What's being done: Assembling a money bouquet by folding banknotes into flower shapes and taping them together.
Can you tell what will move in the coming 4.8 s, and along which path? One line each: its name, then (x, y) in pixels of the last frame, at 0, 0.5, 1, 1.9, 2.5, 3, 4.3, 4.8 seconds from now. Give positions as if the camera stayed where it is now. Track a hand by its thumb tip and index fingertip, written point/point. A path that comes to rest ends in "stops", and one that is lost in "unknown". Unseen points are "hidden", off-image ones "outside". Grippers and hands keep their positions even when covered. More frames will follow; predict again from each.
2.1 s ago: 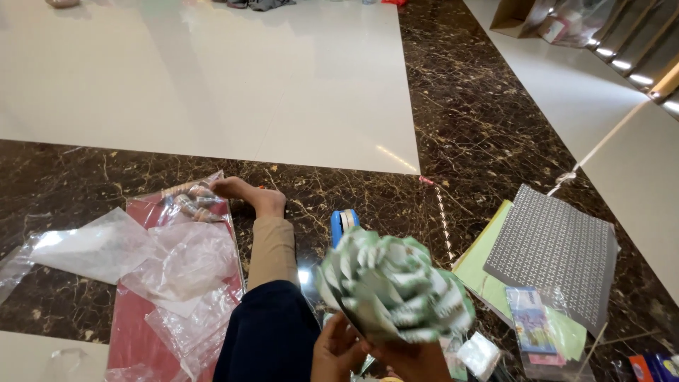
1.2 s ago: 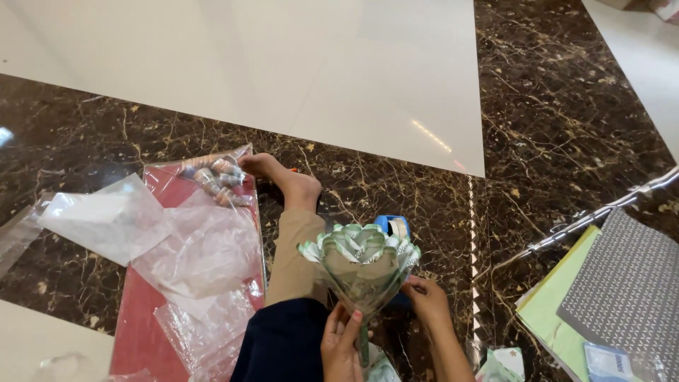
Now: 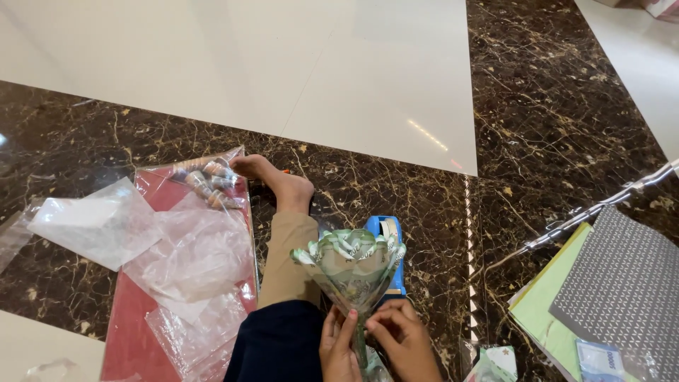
green banknote flower: (350, 271) (351, 269) (354, 269) (310, 279) (257, 308) (254, 314) (288, 320) (303, 306)
left hand: (351, 317)/(343, 303) (354, 317)/(345, 300) (355, 318)/(350, 303) (322, 334)/(333, 306) (260, 305)/(312, 275) (276, 181)/(236, 152) (293, 181)/(244, 159) (292, 181)/(245, 159)
right hand: (369, 326)/(369, 327) (364, 320)/(368, 322) (366, 323)/(373, 327) (393, 284)/(394, 286) (396, 304)/(392, 308) (392, 323)/(389, 324) (361, 362)/(362, 358) (362, 360)/(355, 342)

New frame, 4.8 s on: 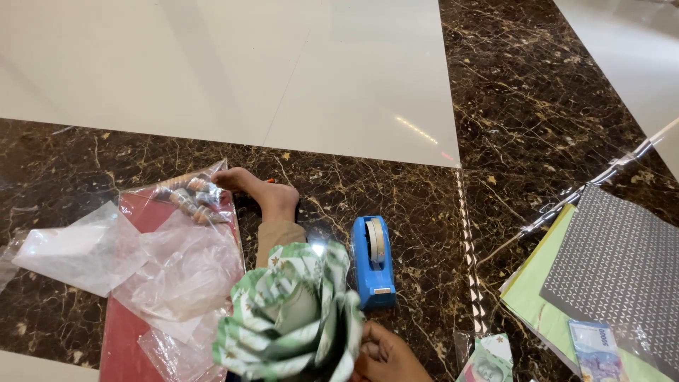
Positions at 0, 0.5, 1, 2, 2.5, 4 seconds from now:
green banknote flower: (292, 316) (322, 301) (361, 291) (411, 369) (398, 359) (309, 330)
folded green banknote petal: hidden hidden (382, 381) hidden hidden (375, 357)
folded green banknote petal: (489, 360) (489, 360) (489, 360) (487, 367) (485, 374) (444, 339)
left hand: (272, 192)/(222, 175) (275, 186)/(222, 178) (274, 186)/(218, 175) outside outside outside/(327, 369)
right hand: (354, 364)/(346, 346) (366, 364)/(367, 334) outside/(406, 353) outside outside outside/(399, 362)

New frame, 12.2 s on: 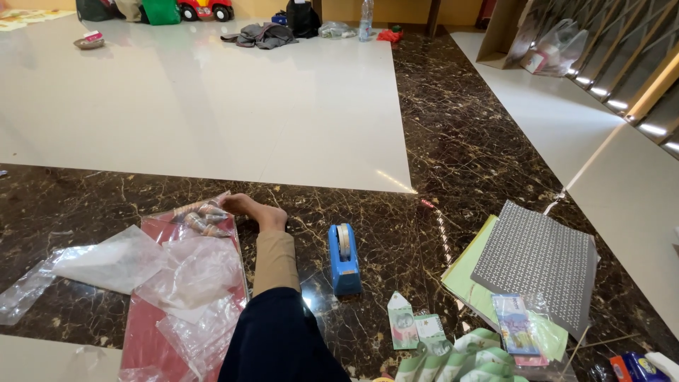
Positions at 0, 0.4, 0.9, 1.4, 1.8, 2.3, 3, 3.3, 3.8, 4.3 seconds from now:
green banknote flower: (462, 364) (418, 335) (345, 269) (304, 261) (311, 262) (310, 263) (315, 266) stops
left hand: (267, 205)/(226, 202) (265, 203)/(228, 202) (336, 311)/(332, 303) (303, 292)/(301, 294) (310, 295)/(306, 295) (309, 293)/(307, 295) (315, 297)/(310, 297) stops

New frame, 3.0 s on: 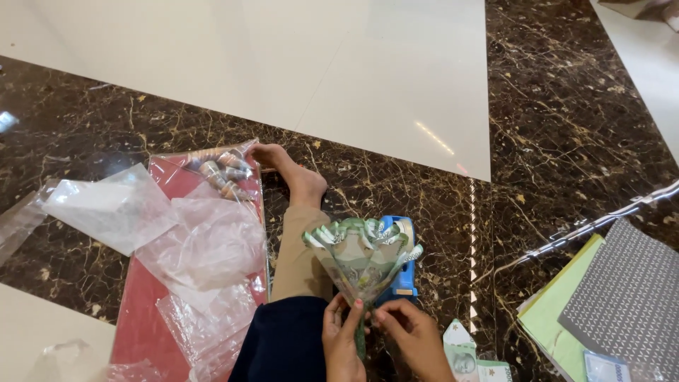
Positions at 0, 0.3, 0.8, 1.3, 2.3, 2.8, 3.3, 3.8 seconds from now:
green banknote flower: (361, 260) (363, 259) (366, 259) (367, 259) (332, 265) (298, 279) (292, 289) (318, 295)
left hand: (357, 304)/(348, 295) (360, 303)/(349, 294) (363, 304)/(351, 292) (364, 306)/(352, 294) (337, 319)/(350, 293) (332, 328)/(351, 299) (321, 325)/(337, 280) (294, 254)/(307, 234)
right hand: (381, 317)/(377, 317) (372, 313)/(371, 314) (373, 309)/(374, 310) (374, 312)/(379, 317) (406, 289)/(412, 286) (408, 297)/(406, 296) (406, 306)/(407, 312) (403, 328)/(393, 330)

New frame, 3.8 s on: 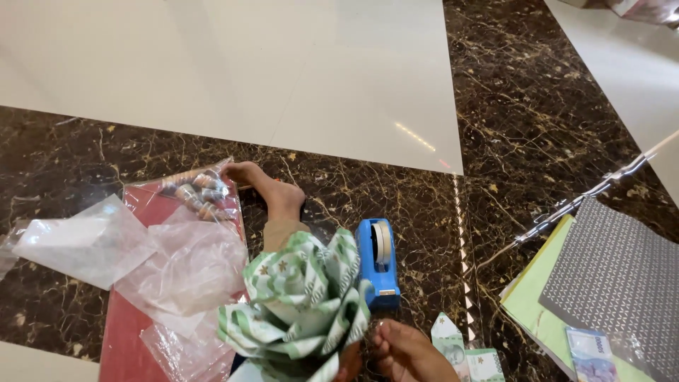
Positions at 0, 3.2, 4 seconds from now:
green banknote flower: (300, 306) (401, 310) (425, 291)
folded green banknote petal: (449, 342) hidden (463, 343)
left hand: (273, 268)/(284, 246) (282, 188)/(239, 168) (292, 183)/(241, 170)

